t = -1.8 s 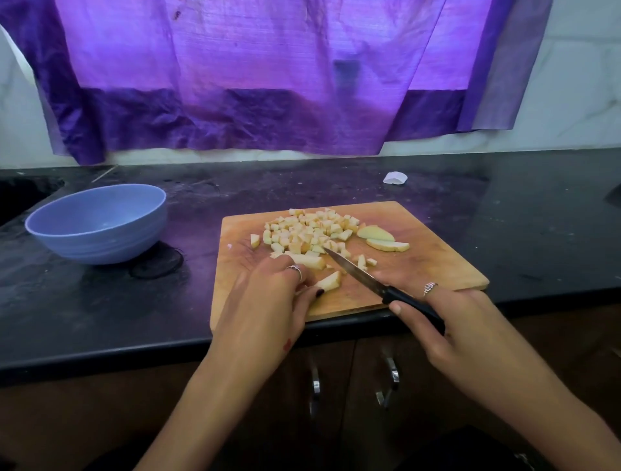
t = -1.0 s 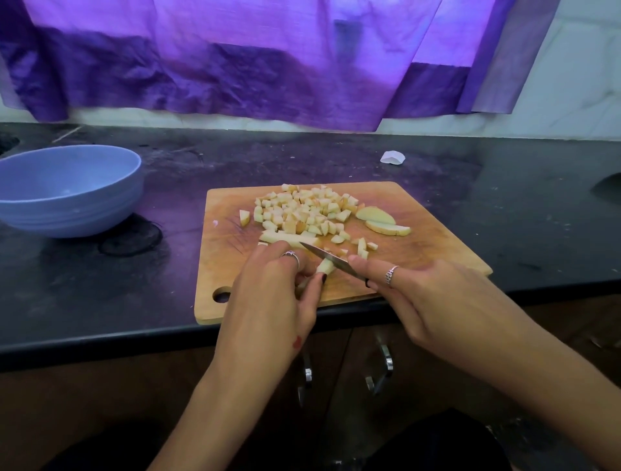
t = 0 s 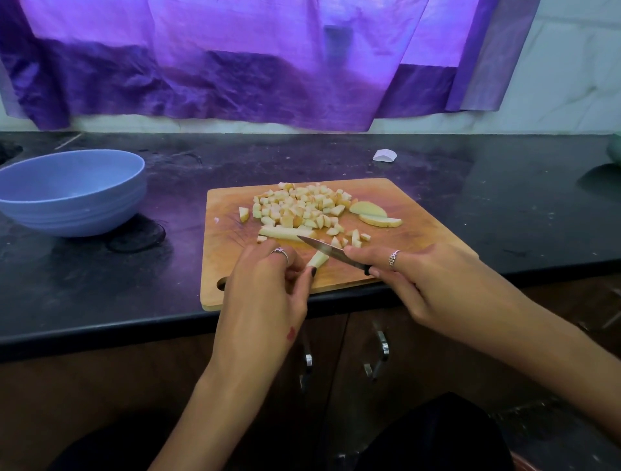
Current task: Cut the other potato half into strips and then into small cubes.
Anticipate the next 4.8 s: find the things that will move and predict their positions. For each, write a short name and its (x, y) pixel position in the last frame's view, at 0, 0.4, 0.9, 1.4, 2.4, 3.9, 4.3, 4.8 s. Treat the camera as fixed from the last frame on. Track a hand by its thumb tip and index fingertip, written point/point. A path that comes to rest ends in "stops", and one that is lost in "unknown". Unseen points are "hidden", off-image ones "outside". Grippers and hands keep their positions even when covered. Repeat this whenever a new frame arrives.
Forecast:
black-handled paring knife: (359, 265) (359, 265) (342, 260) (362, 261) (348, 270) (339, 271) (332, 276) (335, 275)
pale potato strip: (316, 261) (315, 261) (314, 262) (313, 262) (308, 267) (306, 267) stops
left hand: (312, 268)/(309, 268) (313, 265)/(309, 270) (314, 265)/(311, 271) (315, 262)/(311, 273) (302, 269)/(298, 268) (305, 269)/(304, 276) (305, 267)/(304, 276) (297, 274)/(303, 277)
right hand: (376, 269)/(337, 238) (374, 266)/(336, 252) (351, 260)/(319, 244) (375, 269)/(339, 234) (363, 272)/(325, 244) (357, 275)/(321, 239) (338, 275)/(302, 247) (347, 277)/(312, 249)

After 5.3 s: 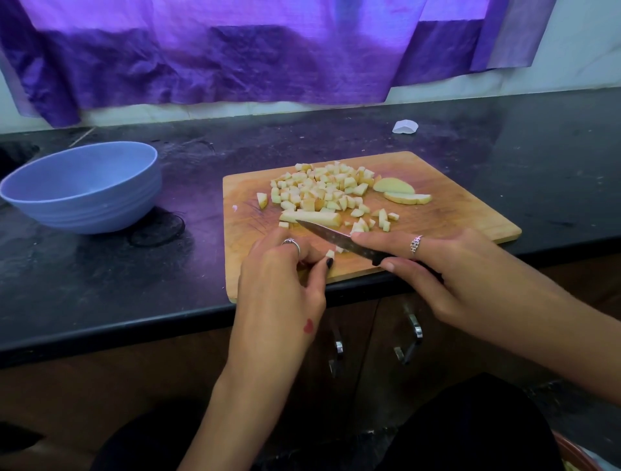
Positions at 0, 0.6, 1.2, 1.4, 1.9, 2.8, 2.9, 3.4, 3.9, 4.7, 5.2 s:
black-handled paring knife: (371, 254) (363, 269) (418, 234) (404, 258) (419, 227) (346, 239) (342, 238) (360, 241) (341, 242) (355, 243) (332, 239)
thick potato strip: (310, 218) (310, 218) (325, 217) (320, 215) (312, 228) (300, 236) (301, 236) (301, 237) (293, 242) stops
left hand: (325, 257)/(329, 263) (322, 257)/(325, 263) (310, 209)/(321, 199) (312, 209)/(321, 199) (313, 222)/(310, 212) (292, 242)/(294, 239) (292, 245)/(295, 242) (292, 246)/(292, 246) (293, 266)/(284, 255) (281, 252)/(273, 244) (281, 256)/(279, 252)
right hand: (387, 262)/(344, 222) (361, 273)/(324, 241) (439, 243)/(394, 226) (421, 261)/(368, 235) (428, 233)/(391, 207) (352, 248)/(324, 221) (344, 243)/(319, 218) (368, 254)/(343, 228) (344, 249)/(320, 224) (364, 253)/(334, 221) (336, 238)/(311, 214)

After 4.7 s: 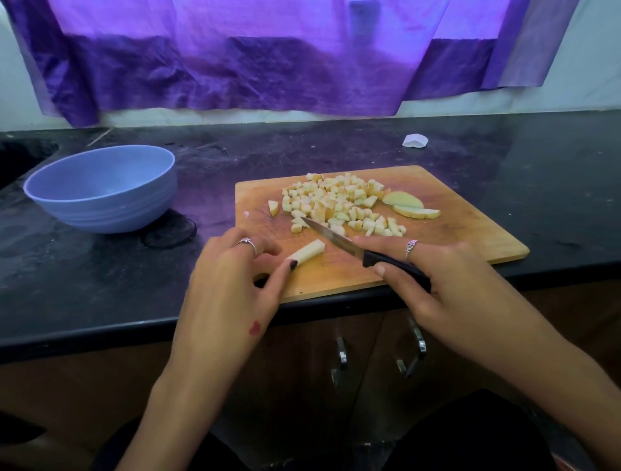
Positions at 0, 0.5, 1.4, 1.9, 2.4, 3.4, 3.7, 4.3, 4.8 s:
black-handled paring knife: (365, 255) (342, 251) (354, 259) (336, 259) (348, 260) (343, 256) (343, 263) (340, 261) (349, 259)
left hand: (291, 260)/(284, 252) (290, 264)/(289, 260) (299, 269)/(295, 274) (300, 268)/(298, 271) (299, 268)/(297, 274) (305, 264)/(299, 274) (305, 262)/(299, 271) (304, 263)/(298, 273) (300, 264)/(296, 274)
right hand: (373, 266)/(345, 234) (346, 250)/(323, 225) (365, 264)/(349, 255) (342, 263)/(325, 248) (357, 269)/(344, 256) (347, 262)/(336, 255) (353, 275)/(335, 259) (346, 264)/(332, 257) (360, 272)/(344, 254)

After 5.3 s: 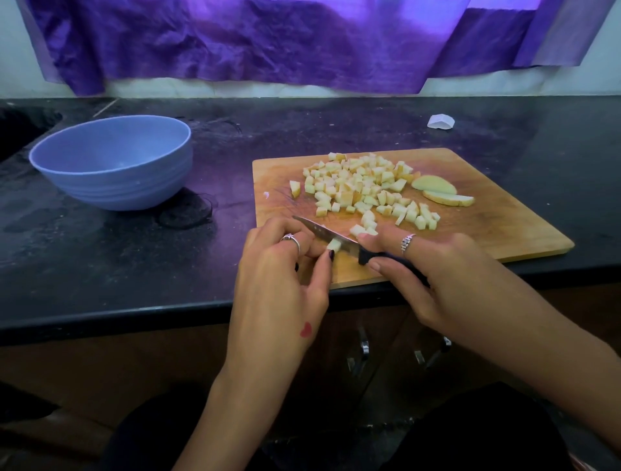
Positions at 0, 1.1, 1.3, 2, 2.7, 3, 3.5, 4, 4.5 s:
black-handled paring knife: (360, 253) (390, 253) (377, 265) (384, 244) (397, 205) (457, 187) (503, 188) (526, 180) (538, 178)
left hand: (326, 252)/(324, 261) (326, 253)/(324, 262) (323, 255)/(327, 258) (334, 243)/(334, 246) (290, 180)/(307, 166) (292, 182)/(309, 171) (352, 162)/(358, 157) (453, 189)/(461, 189) (465, 190)/(467, 189)
right hand: (370, 264)/(348, 247) (402, 268)/(381, 244) (386, 283)/(368, 269) (397, 258)/(373, 232) (417, 214)/(404, 197) (483, 198)/(460, 188) (533, 190)/(512, 188) (544, 187)/(539, 185) (554, 190)/(548, 184)

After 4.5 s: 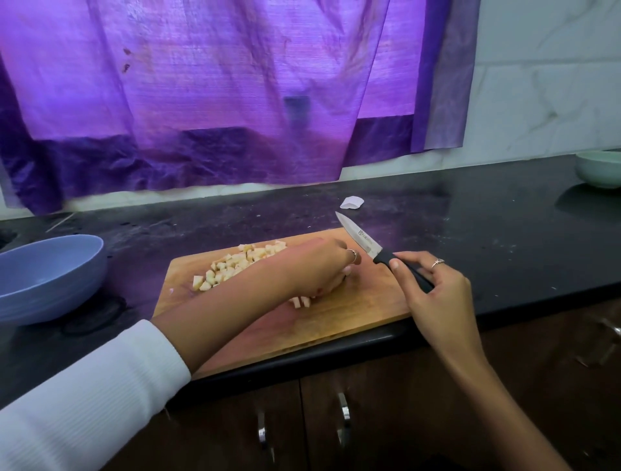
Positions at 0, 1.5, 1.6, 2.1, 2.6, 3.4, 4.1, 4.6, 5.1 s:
black-handled paring knife: (380, 254) (267, 299) (251, 320) (240, 335) (241, 327) (240, 335) (268, 367) (252, 356) (254, 336)
long potato slice with skin: (343, 271) (226, 335) stops
left hand: (344, 266)/(352, 263) (207, 348)/(218, 333) (205, 356)/(219, 339) (206, 355)/(219, 340) (207, 354)/(219, 339) (216, 348)/(218, 351) (217, 342)/(212, 356) (215, 349)/(216, 350) (212, 356)/(221, 340)
right hand: (393, 263)/(389, 258) (275, 311)/(256, 283) (253, 327)/(247, 322) (245, 332)/(224, 329) (246, 328)/(223, 324) (236, 337)/(218, 327) (281, 379)/(254, 350) (256, 360)/(232, 328) (254, 343)/(254, 326)

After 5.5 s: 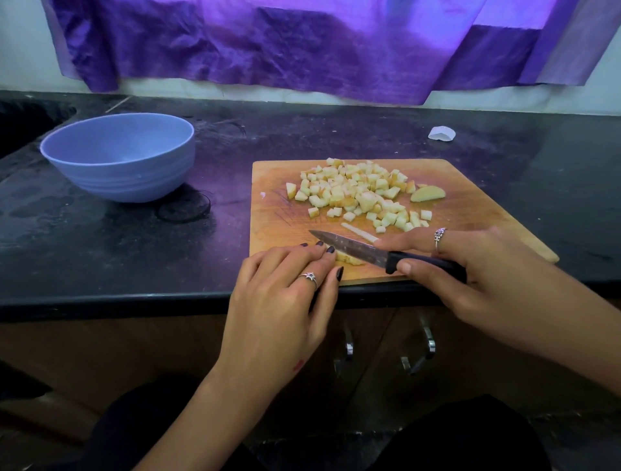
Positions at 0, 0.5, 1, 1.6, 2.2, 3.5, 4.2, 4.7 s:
black-handled paring knife: (387, 259) (384, 257) (380, 260) (388, 274) (455, 272) (371, 255) (360, 261) (362, 266)
long potato slice with skin: (343, 255) (345, 255) (345, 257) (343, 257) (335, 250) (317, 246) (316, 247) (312, 252)
left hand: (332, 267)/(333, 253) (333, 266)/(332, 254) (334, 264)/(330, 259) (336, 269)/(333, 258) (334, 248)/(346, 239) (317, 275)/(312, 245) (320, 280)/(309, 255) (319, 289)/(303, 256)
right hand: (407, 258)/(392, 264) (398, 257)/(365, 248) (385, 266)/(355, 254) (392, 302)/(360, 260) (471, 279)/(435, 271) (385, 264)/(348, 237) (363, 265)/(328, 222) (369, 272)/(343, 251)

